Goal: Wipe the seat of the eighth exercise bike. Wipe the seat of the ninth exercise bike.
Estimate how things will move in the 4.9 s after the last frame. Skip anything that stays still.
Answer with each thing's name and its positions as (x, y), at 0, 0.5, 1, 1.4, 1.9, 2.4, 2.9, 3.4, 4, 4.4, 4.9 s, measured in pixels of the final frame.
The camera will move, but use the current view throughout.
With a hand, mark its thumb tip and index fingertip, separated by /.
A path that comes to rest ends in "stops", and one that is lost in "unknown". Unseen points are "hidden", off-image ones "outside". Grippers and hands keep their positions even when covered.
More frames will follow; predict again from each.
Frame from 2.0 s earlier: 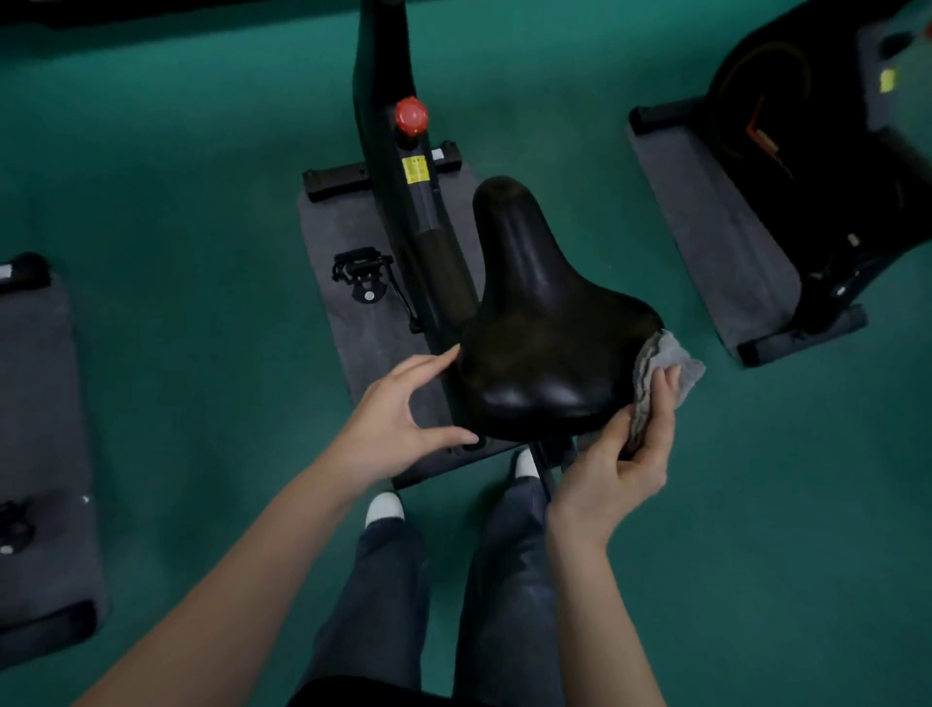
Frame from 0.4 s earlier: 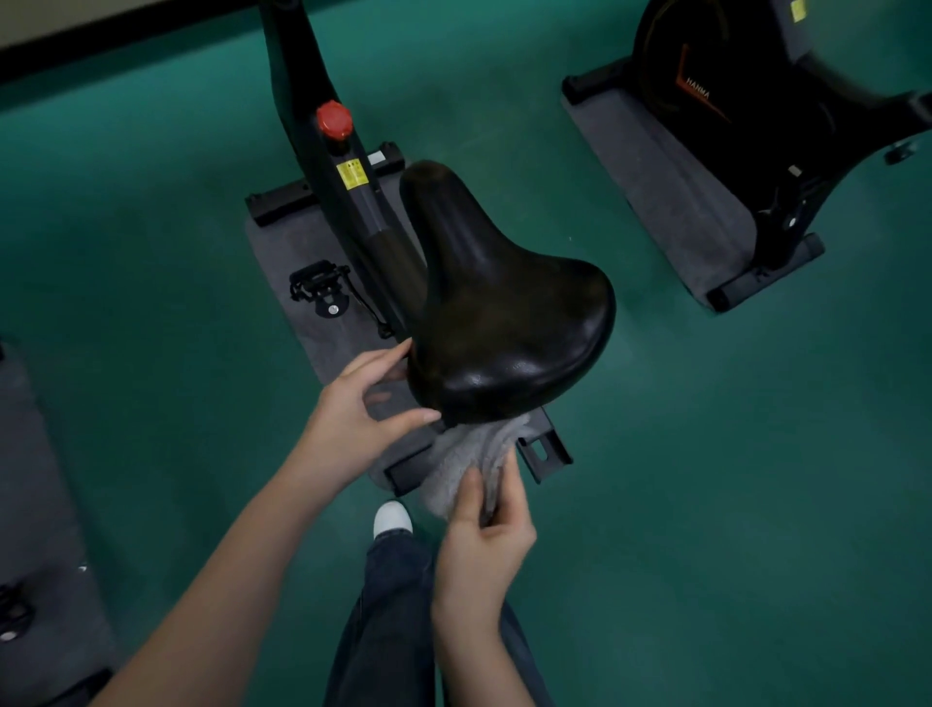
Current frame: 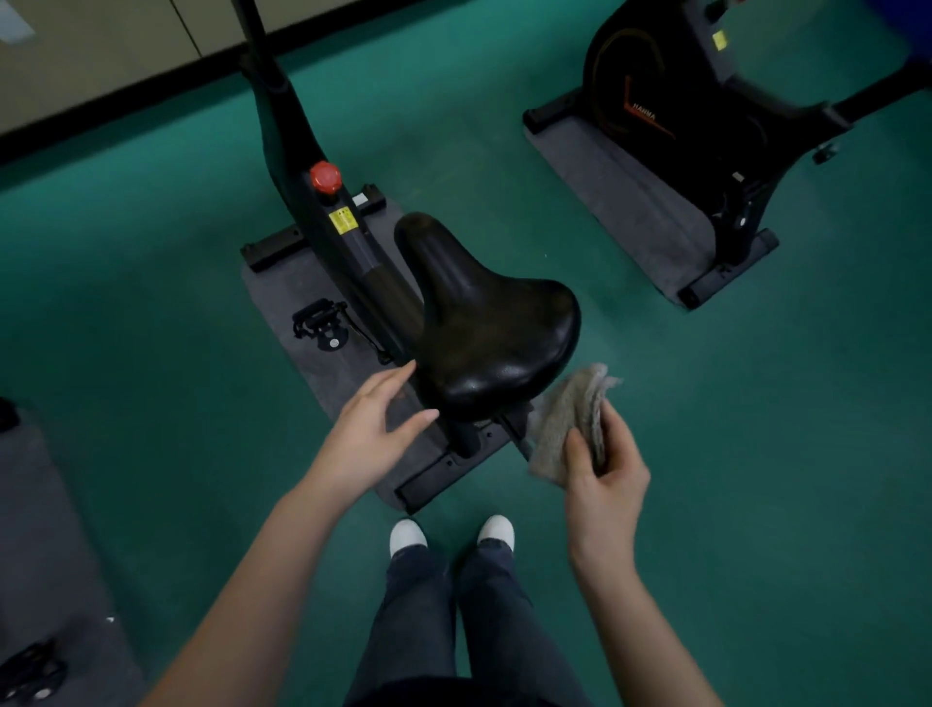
gray cleaning cloth: (569, 418) (710, 432) outside outside outside outside outside outside outside outside outside
left hand: (435, 409)/(414, 357) (539, 417)/(514, 362) (906, 418)/(847, 353) (892, 345)/(836, 296) (901, 215)/(846, 187) outside outside outside outside outside outside
right hand: (574, 435)/(589, 396) (721, 452)/(722, 401) outside outside outside outside outside outside outside outside outside

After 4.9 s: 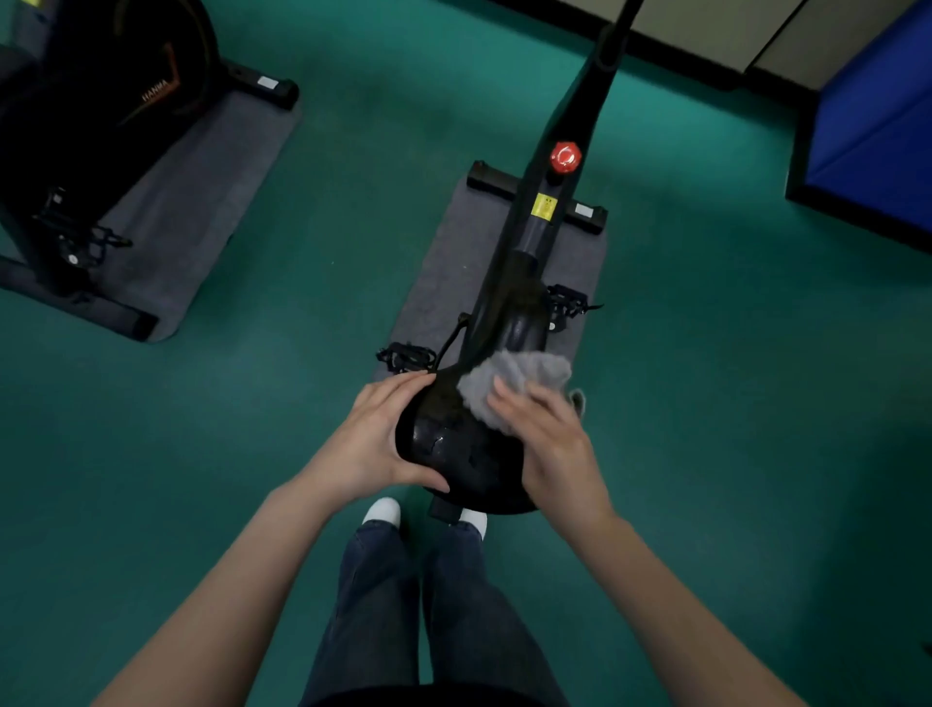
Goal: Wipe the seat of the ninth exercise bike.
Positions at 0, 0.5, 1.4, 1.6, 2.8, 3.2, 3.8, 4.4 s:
gray cleaning cloth: (510, 379) (511, 278) (557, 343) (560, 415) (516, 465) (548, 395) (500, 383) (457, 431)
left hand: (452, 490)/(434, 372) (453, 489)/(436, 372) (450, 483)/(421, 380) (447, 483)/(421, 379) (417, 485)/(419, 382) (405, 475)/(418, 382) (406, 471)/(417, 381) (395, 459)/(411, 383)
right hand: (544, 441)/(498, 394) (534, 305)/(491, 299) (560, 377)/(549, 349) (583, 450)/(557, 420) (495, 540)/(493, 472) (554, 438)/(547, 394) (509, 434)/(498, 386) (473, 481)/(439, 439)

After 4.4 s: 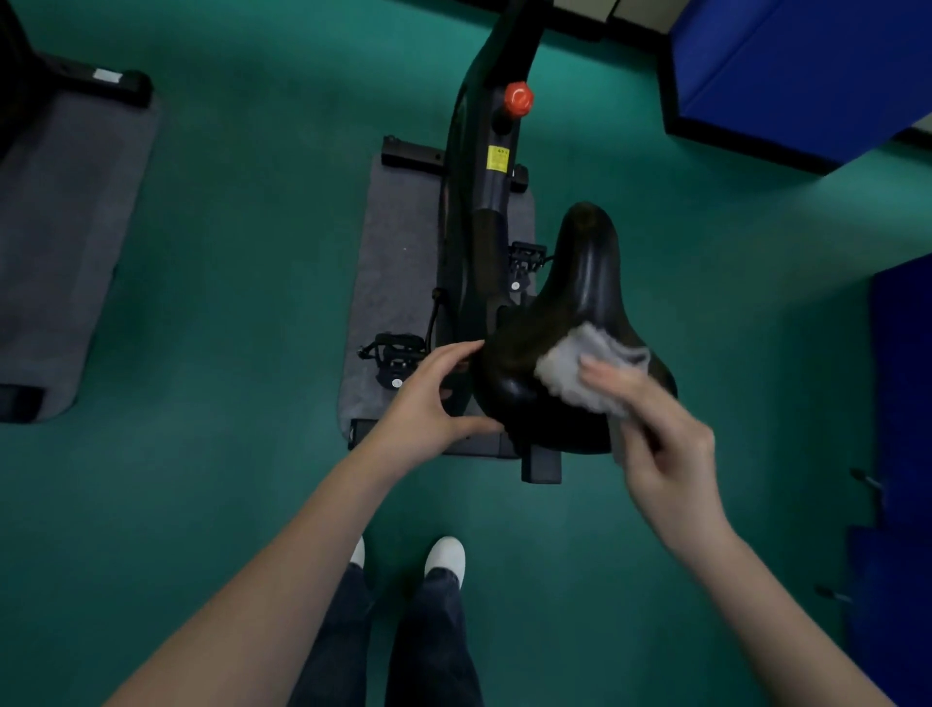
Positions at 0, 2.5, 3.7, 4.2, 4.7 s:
gray cleaning cloth: (588, 366) (458, 431) outside outside outside
left hand: (503, 426)/(487, 342) (471, 382)/(491, 345) (870, 677)/(844, 580) outside outside/(897, 348)
right hand: (619, 414)/(579, 379) (449, 456)/(491, 427) outside outside outside

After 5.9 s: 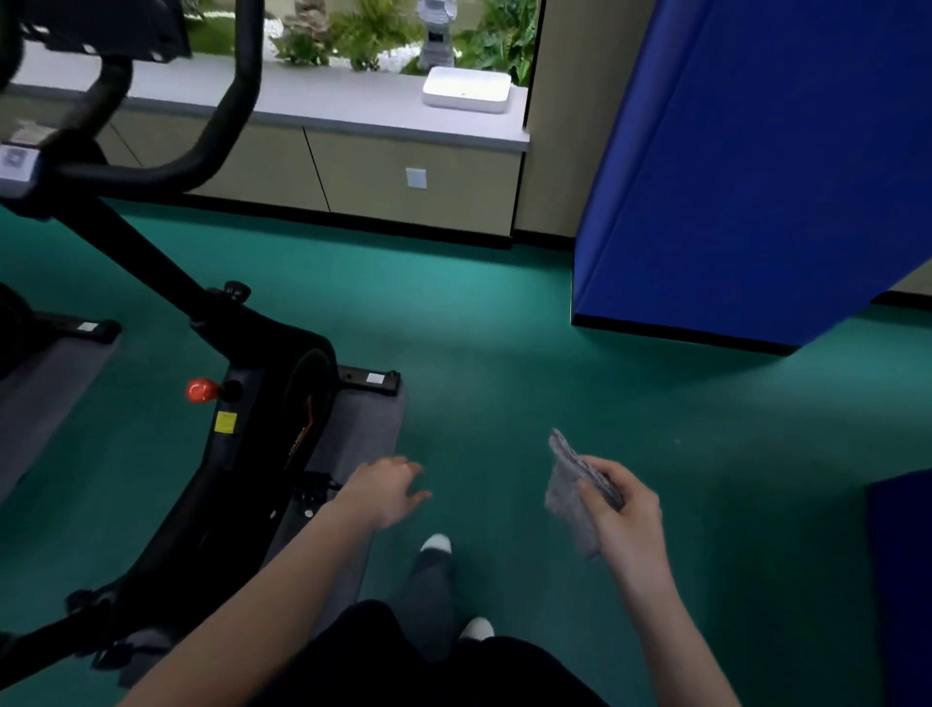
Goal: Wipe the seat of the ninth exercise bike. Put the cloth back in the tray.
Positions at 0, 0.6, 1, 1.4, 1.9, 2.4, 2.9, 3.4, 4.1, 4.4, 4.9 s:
gray cleaning cloth: (574, 490) (561, 271) (586, 195) (605, 156) (510, 81) (499, 36) outside outside outside outside outside
left hand: (429, 490)/(419, 467) (458, 309)/(446, 302) (476, 219)/(460, 214) (498, 172)/(482, 173) (443, 115)/(431, 120) (430, 69)/(421, 75) (437, 16)/(429, 21) outside outside stops
right hand: (579, 484)/(571, 466) (564, 271)/(555, 253) (587, 192)/(580, 179) (604, 153)/(596, 142) (513, 81)/(503, 72) (503, 37)/(496, 25) outside outside outside outside outside

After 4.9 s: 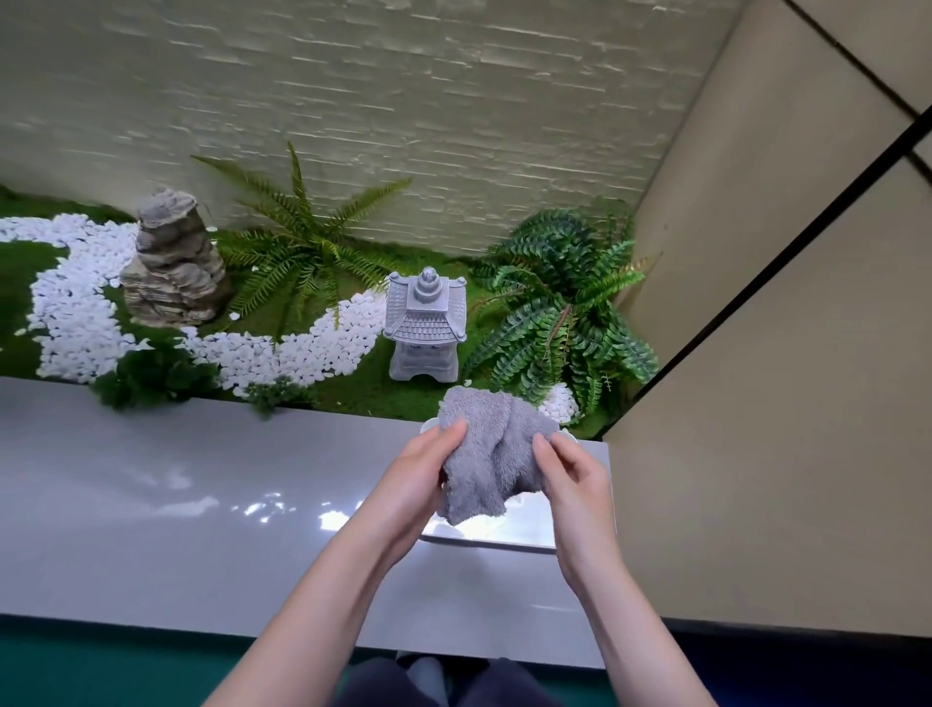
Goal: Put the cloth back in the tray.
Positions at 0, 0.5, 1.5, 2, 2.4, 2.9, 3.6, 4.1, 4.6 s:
gray cleaning cloth: (491, 450) (494, 439) (504, 475) (510, 494) (517, 492) (504, 471) (498, 480) stops
left hand: (467, 420)/(492, 421) (470, 416)/(520, 418) (502, 442)/(513, 457) (501, 453)/(523, 451) (484, 458)/(495, 473) (477, 453)/(484, 450) (477, 477)/(475, 467) (473, 506)/(473, 500) (488, 494)/(488, 472)
right hand: (530, 436)/(530, 469) (480, 455)/(501, 415) (550, 453)/(483, 459) (556, 456)/(527, 447) (554, 455)/(535, 465) (526, 461)/(525, 455) (516, 486)/(531, 477) (520, 505)/(527, 495) (521, 483)/(520, 464)

